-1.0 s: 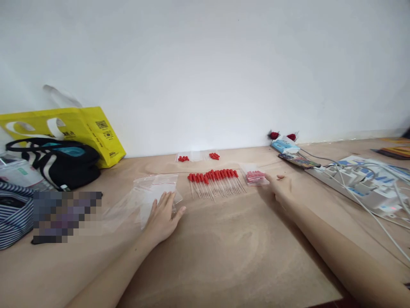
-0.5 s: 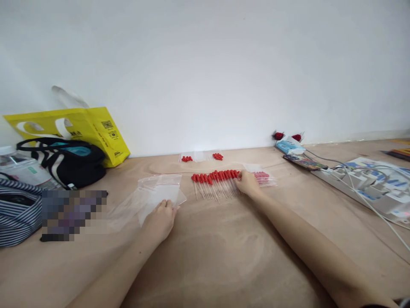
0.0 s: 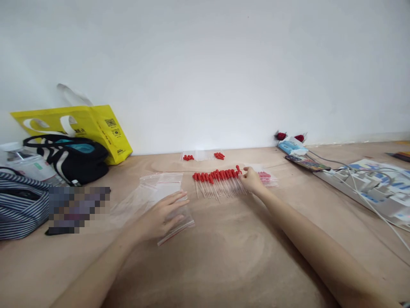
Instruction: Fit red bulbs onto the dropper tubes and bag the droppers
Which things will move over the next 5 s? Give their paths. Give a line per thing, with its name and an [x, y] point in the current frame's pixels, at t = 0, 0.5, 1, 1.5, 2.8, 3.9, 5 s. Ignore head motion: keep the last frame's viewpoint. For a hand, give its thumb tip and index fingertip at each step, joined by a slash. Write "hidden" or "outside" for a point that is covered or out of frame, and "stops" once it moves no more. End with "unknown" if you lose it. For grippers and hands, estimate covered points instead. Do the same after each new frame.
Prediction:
clear zip bag: [172, 220] [185, 222] [191, 227] [194, 223] [216, 219] stops
red-bulb dropper: [242, 178] [240, 201] [236, 200] [230, 199] [218, 224] stops
red-bulb dropper: hidden hidden hidden hidden [243, 180] [239, 176] [237, 207]
left hand: [183, 220]/[191, 206] [196, 242]/[195, 218] [213, 249]/[219, 212] [218, 239]/[217, 205] [209, 235]/[213, 213] [201, 237]/[209, 221] [200, 235]/[206, 212]
right hand: [240, 176]/[243, 169] [239, 202]/[238, 180] [241, 190]/[242, 188] [235, 193]/[237, 190] [229, 222]/[229, 227] [238, 177]/[237, 171] [238, 203]/[245, 203]

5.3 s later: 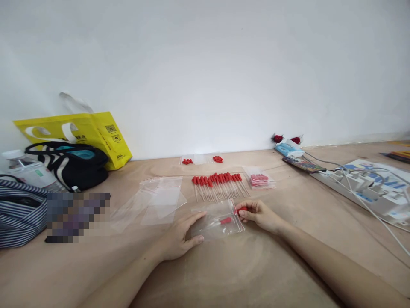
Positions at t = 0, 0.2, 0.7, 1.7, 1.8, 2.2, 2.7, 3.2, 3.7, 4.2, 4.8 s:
red-bulb dropper: [233, 213] [232, 214] [221, 221] [217, 219] stops
red-bulb dropper: hidden hidden [242, 184] [242, 183] [237, 181] [236, 177] [246, 194] [226, 209] [217, 213] stops
red-bulb dropper: hidden hidden hidden hidden hidden hidden hidden hidden [242, 183] [242, 183] [251, 189]
right hand: [238, 214]/[236, 212] [237, 214]/[238, 209] [231, 213]/[232, 213] [233, 181]/[235, 179] [229, 178]/[232, 174] [234, 173]/[235, 167] [248, 189]/[252, 185] [232, 207]/[234, 205] [232, 206]/[233, 211] [239, 184]/[237, 185] [248, 190]/[250, 178]

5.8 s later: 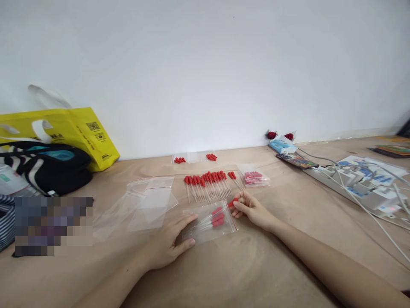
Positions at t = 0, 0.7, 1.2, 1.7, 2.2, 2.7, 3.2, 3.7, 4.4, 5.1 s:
red-bulb dropper: [225, 209] [212, 215] [210, 217] [210, 217] [210, 217] [210, 217] [210, 217] hidden hidden hidden
red-bulb dropper: [237, 181] [237, 181] [237, 181] [237, 181] [234, 177] [246, 194] [226, 203] [210, 214] [209, 215] hidden
right hand: [233, 203]/[235, 202] [225, 212]/[226, 210] [223, 215]/[223, 215] [237, 187]/[235, 186] [231, 181]/[232, 171] [244, 191]/[252, 184] [235, 196]/[236, 196] [220, 206]/[222, 208] [220, 220]/[224, 221] [227, 221]/[226, 208]

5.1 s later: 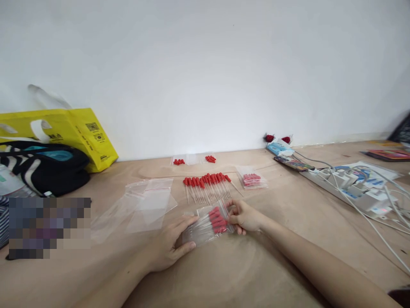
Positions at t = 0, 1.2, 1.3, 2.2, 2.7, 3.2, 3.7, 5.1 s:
clear zip bag: [208, 223] [247, 176] stops
clear zip bag: [146, 218] [146, 218] [146, 218] [144, 215] [194, 230] [205, 230] [205, 230] [209, 229]
red-bulb dropper: [232, 184] [232, 184] [232, 184] [231, 184] [245, 185] [239, 203] [236, 205] [212, 230]
left hand: [192, 243]/[199, 219] [171, 216]/[171, 204] [169, 216]/[167, 203] [158, 215]/[161, 216] [181, 239]/[196, 235] [195, 257]/[206, 236] [197, 256]/[207, 234] [193, 248]/[203, 231]
right hand: [227, 222]/[225, 210] [253, 173]/[254, 182] [251, 176]/[252, 183] [231, 182]/[234, 184] [242, 185]/[245, 177] [238, 196]/[245, 191] [235, 199]/[243, 190] [230, 203]/[231, 205]

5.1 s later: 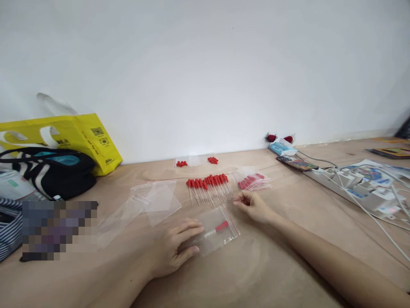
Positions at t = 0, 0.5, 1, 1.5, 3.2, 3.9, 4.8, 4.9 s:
red-bulb dropper: [228, 185] [227, 183] [234, 174] [238, 204] [216, 227] stops
red-bulb dropper: hidden hidden hidden [228, 186] hidden [237, 204] [222, 223] [217, 223]
right hand: [233, 204]/[234, 205] [224, 175]/[223, 179] [237, 166]/[237, 167] [247, 191]/[248, 192] unknown

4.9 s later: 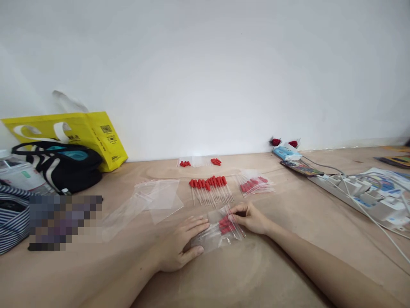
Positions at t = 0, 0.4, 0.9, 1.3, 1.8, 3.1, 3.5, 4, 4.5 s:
red-bulb dropper: hidden [226, 187] [226, 184] [235, 180] [247, 201] [252, 203] [242, 205] [236, 207] [222, 220]
left hand: [202, 250]/[212, 226] [200, 244]/[210, 230] [201, 247]/[211, 229] [201, 248]/[211, 229] [200, 241]/[211, 228] stops
right hand: [229, 219]/[228, 221] [236, 213]/[236, 214] [223, 176]/[223, 178] [234, 170]/[234, 174] [260, 189]/[258, 191] [266, 189]/[263, 191] [254, 194]/[253, 197] [249, 197]/[249, 201] [233, 215]/[228, 215]

